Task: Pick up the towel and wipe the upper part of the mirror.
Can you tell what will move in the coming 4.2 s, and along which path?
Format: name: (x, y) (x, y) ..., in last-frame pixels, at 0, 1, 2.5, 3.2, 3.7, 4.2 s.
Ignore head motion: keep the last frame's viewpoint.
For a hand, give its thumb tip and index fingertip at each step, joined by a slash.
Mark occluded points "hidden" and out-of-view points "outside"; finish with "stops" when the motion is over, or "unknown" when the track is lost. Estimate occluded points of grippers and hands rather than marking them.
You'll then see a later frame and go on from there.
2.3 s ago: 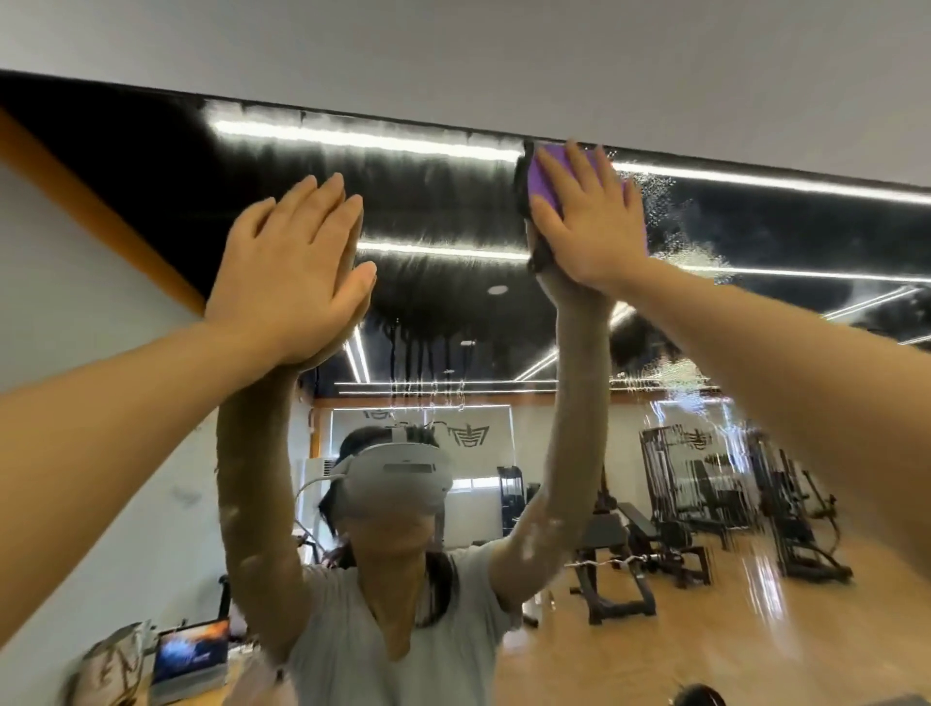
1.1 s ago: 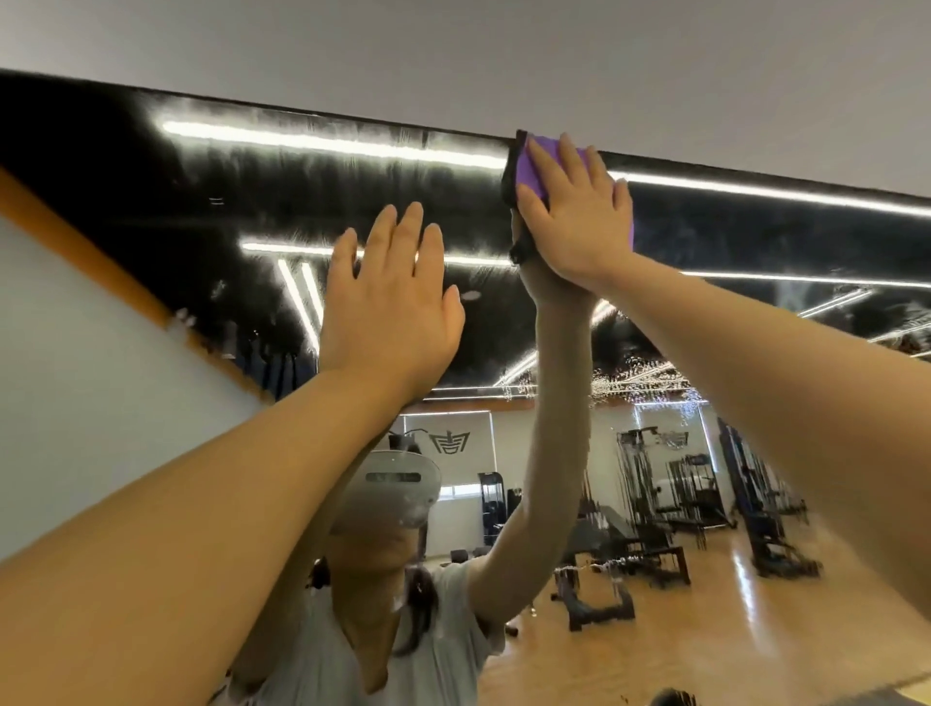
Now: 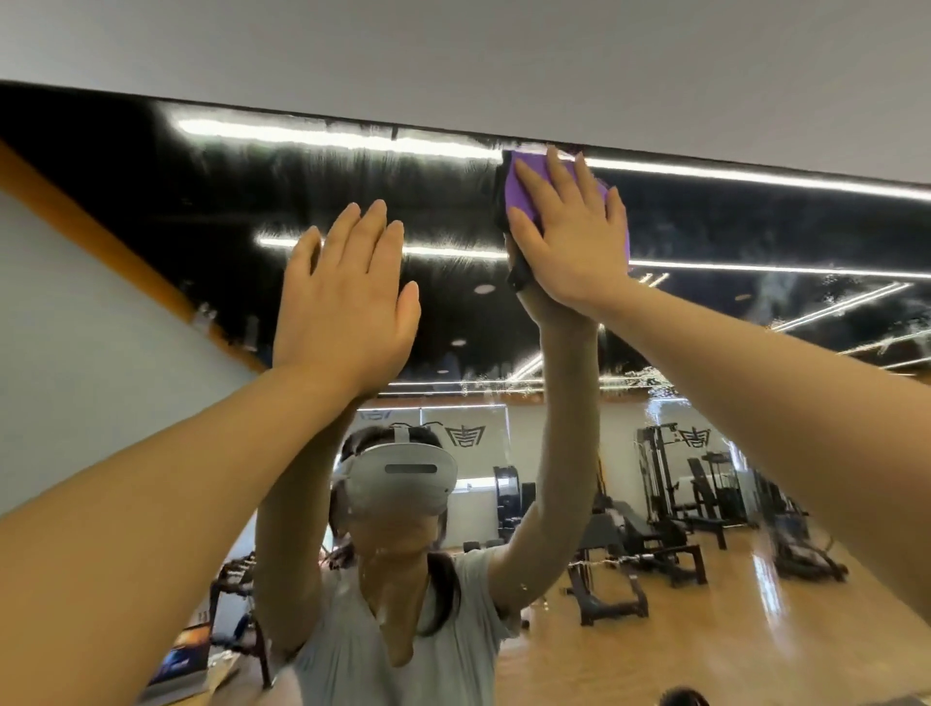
purple and black towel: (560, 208) (586, 189) (705, 282) (747, 299) (745, 199) (779, 284)
left hand: (409, 277)/(387, 219) (405, 277)/(385, 220) (596, 294)/(565, 246) stops
right hand: (517, 208)/(523, 164) (557, 188)/(564, 146) (668, 281)/(661, 234) (712, 304)/(706, 253) (718, 194)/(725, 154) (747, 287)/(739, 238)

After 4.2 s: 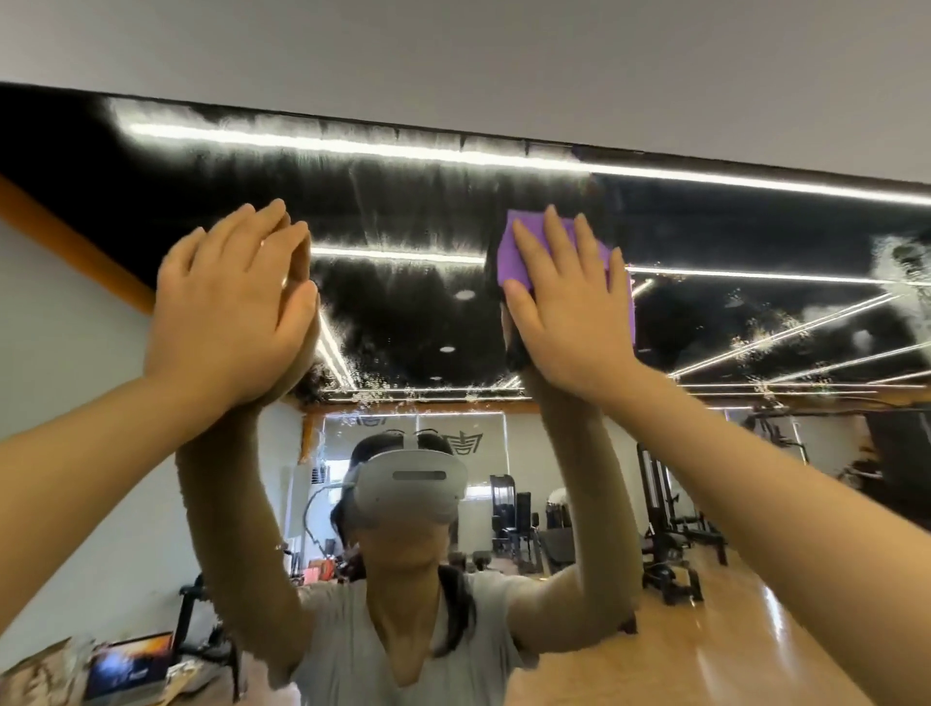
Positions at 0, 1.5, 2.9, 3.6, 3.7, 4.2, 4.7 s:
purple and black towel: (557, 274) (653, 203) (682, 207) (721, 251) (734, 214) (758, 250) (777, 273)
left hand: (303, 278)/(292, 226) (550, 300)/(514, 255) (556, 302)/(514, 258) (589, 290)/(563, 257) (659, 304)/(627, 270) (704, 332)/(667, 292) (705, 333)/(671, 290)
right hand: (511, 276)/(520, 221) (618, 198)/(624, 155) (654, 199)/(656, 157) (694, 247)/(689, 203) (706, 211)/(705, 167) (730, 245)/(724, 202) (748, 275)/(739, 227)

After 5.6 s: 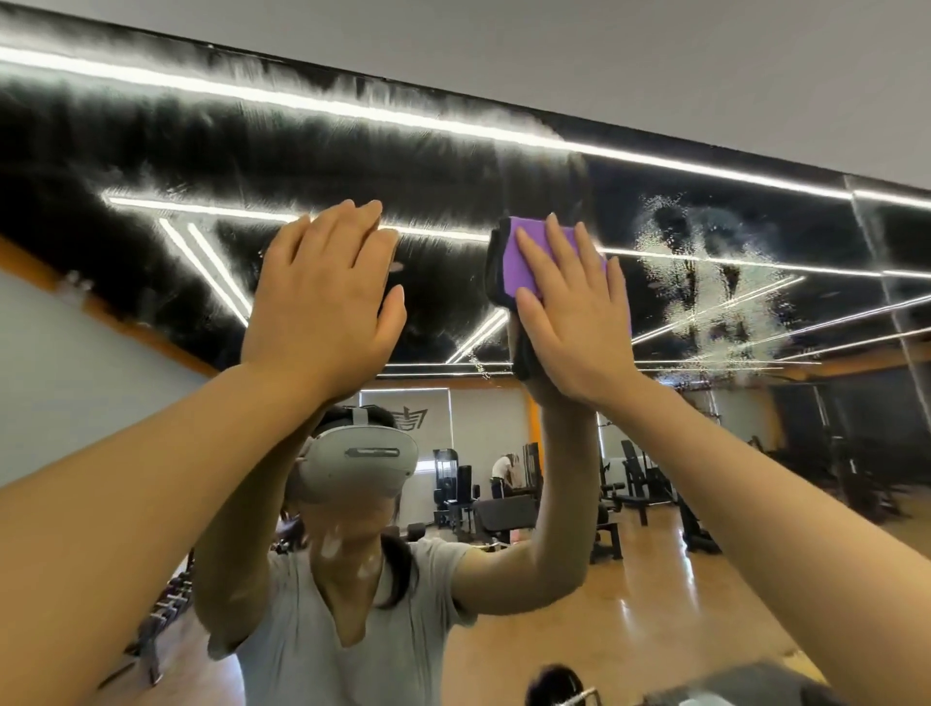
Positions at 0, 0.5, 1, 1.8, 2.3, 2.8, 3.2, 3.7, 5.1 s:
purple and black towel: (553, 281) (578, 193) (588, 359) (635, 305) (685, 275) (630, 273) (550, 340) (541, 299) (570, 169)
left hand: (392, 284)/(377, 235) (391, 284)/(379, 238) (487, 312)/(459, 260) (487, 324)/(463, 284) (489, 326)/(465, 286) (437, 315)/(430, 266) (420, 306)/(404, 248) (425, 316)/(409, 258) (428, 317)/(410, 258)
right hand: (522, 285)/(523, 228) (553, 188)/(562, 143) (555, 375)/(562, 312) (606, 287)/(622, 243) (663, 259)/(681, 221) (601, 259)/(619, 212) (505, 353)/(509, 288) (495, 310)/(500, 250) (538, 163)/(548, 117)

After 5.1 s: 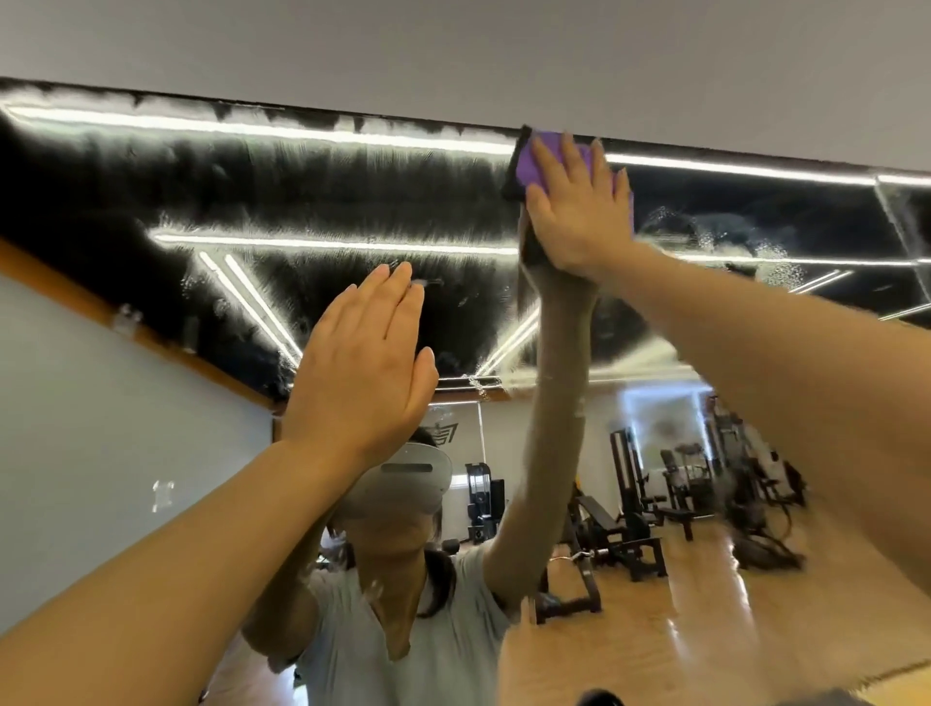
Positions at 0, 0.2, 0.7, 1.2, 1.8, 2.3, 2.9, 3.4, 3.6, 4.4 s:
purple and black towel: (567, 186) (562, 196) (538, 268) (560, 297) (593, 187) (653, 323) (670, 192) (715, 322) (712, 294) (701, 313)
left hand: (424, 343)/(408, 284) (424, 344)/(408, 286) (425, 343)/(408, 284) (428, 344)/(408, 286) (481, 284)/(448, 225) (530, 290)/(499, 224) (606, 304)/(572, 250) stops
right hand: (534, 183)/(543, 138) (530, 193)/(537, 148) (497, 276)/(503, 217) (522, 303)/(526, 247) (567, 184)/(579, 139) (619, 323)/(622, 269) (642, 190)/(649, 145) (689, 330)/(679, 278) (682, 300)/(675, 250) (673, 322)/(659, 272)

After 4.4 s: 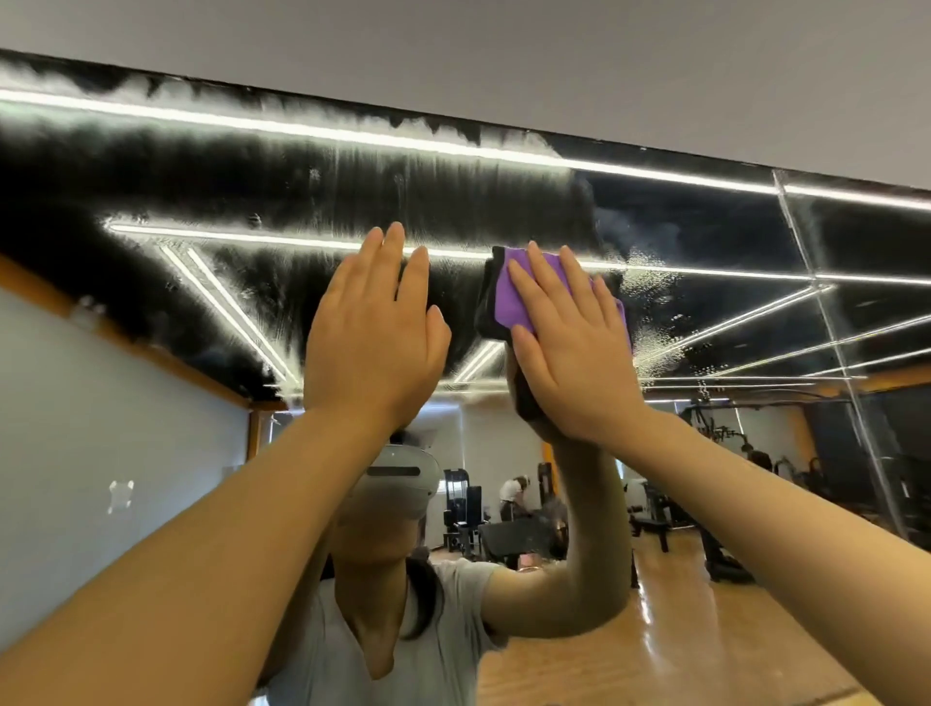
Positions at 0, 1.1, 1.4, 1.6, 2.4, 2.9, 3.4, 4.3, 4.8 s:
purple and black towel: (551, 314) (608, 337) (633, 251) (633, 185) (670, 268) (682, 246) (699, 250) (736, 314) (736, 205)
left hand: (430, 301)/(409, 244) (457, 295)/(418, 258) (564, 293)/(535, 241) (565, 295)/(540, 250) (572, 295)/(541, 252) (573, 292)/(542, 249) (561, 293)/(540, 247) stops
right hand: (515, 324)/(512, 268) (577, 345)/(579, 292) (606, 250)/(609, 202) (609, 182)/(616, 139) (649, 268)/(648, 220) (664, 244)/(662, 198) (686, 251)/(685, 204) (725, 323)/(712, 273) (727, 205)/(724, 165)

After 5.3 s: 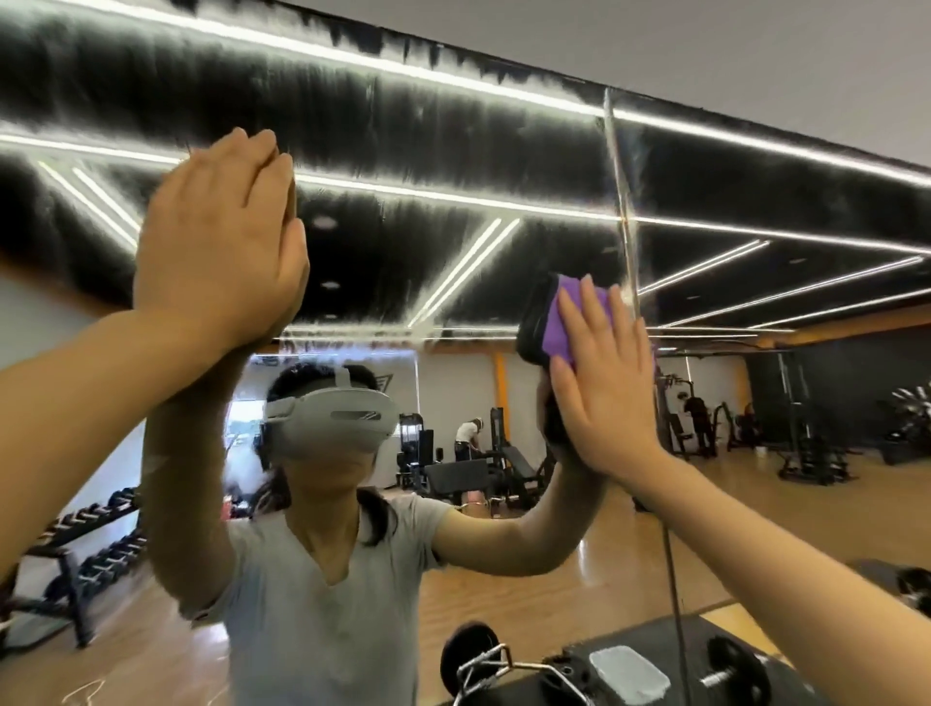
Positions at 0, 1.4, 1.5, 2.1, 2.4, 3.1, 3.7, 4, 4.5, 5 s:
purple and black towel: (582, 339) (591, 486) (582, 436) (558, 493) (551, 482) (495, 511) (462, 312) (442, 508) (404, 350) (372, 534)
left hand: (286, 219)/(265, 156) (394, 404)/(374, 326) (392, 406)/(375, 327) (394, 404)/(375, 326) (396, 405)/(378, 328) (280, 453)/(262, 363) (281, 455)/(265, 366) (280, 457)/(264, 367) (187, 497)/(163, 397) (184, 506)/(169, 407)
right hand: (555, 351)/(568, 290) (558, 486)/(577, 420) (550, 441)/(562, 375) (521, 499)/(542, 429) (510, 488)/(529, 416) (453, 517)/(479, 439) (419, 307)/(444, 252) (397, 518)/(428, 439) (354, 354)/(376, 284) (317, 546)/(351, 456)

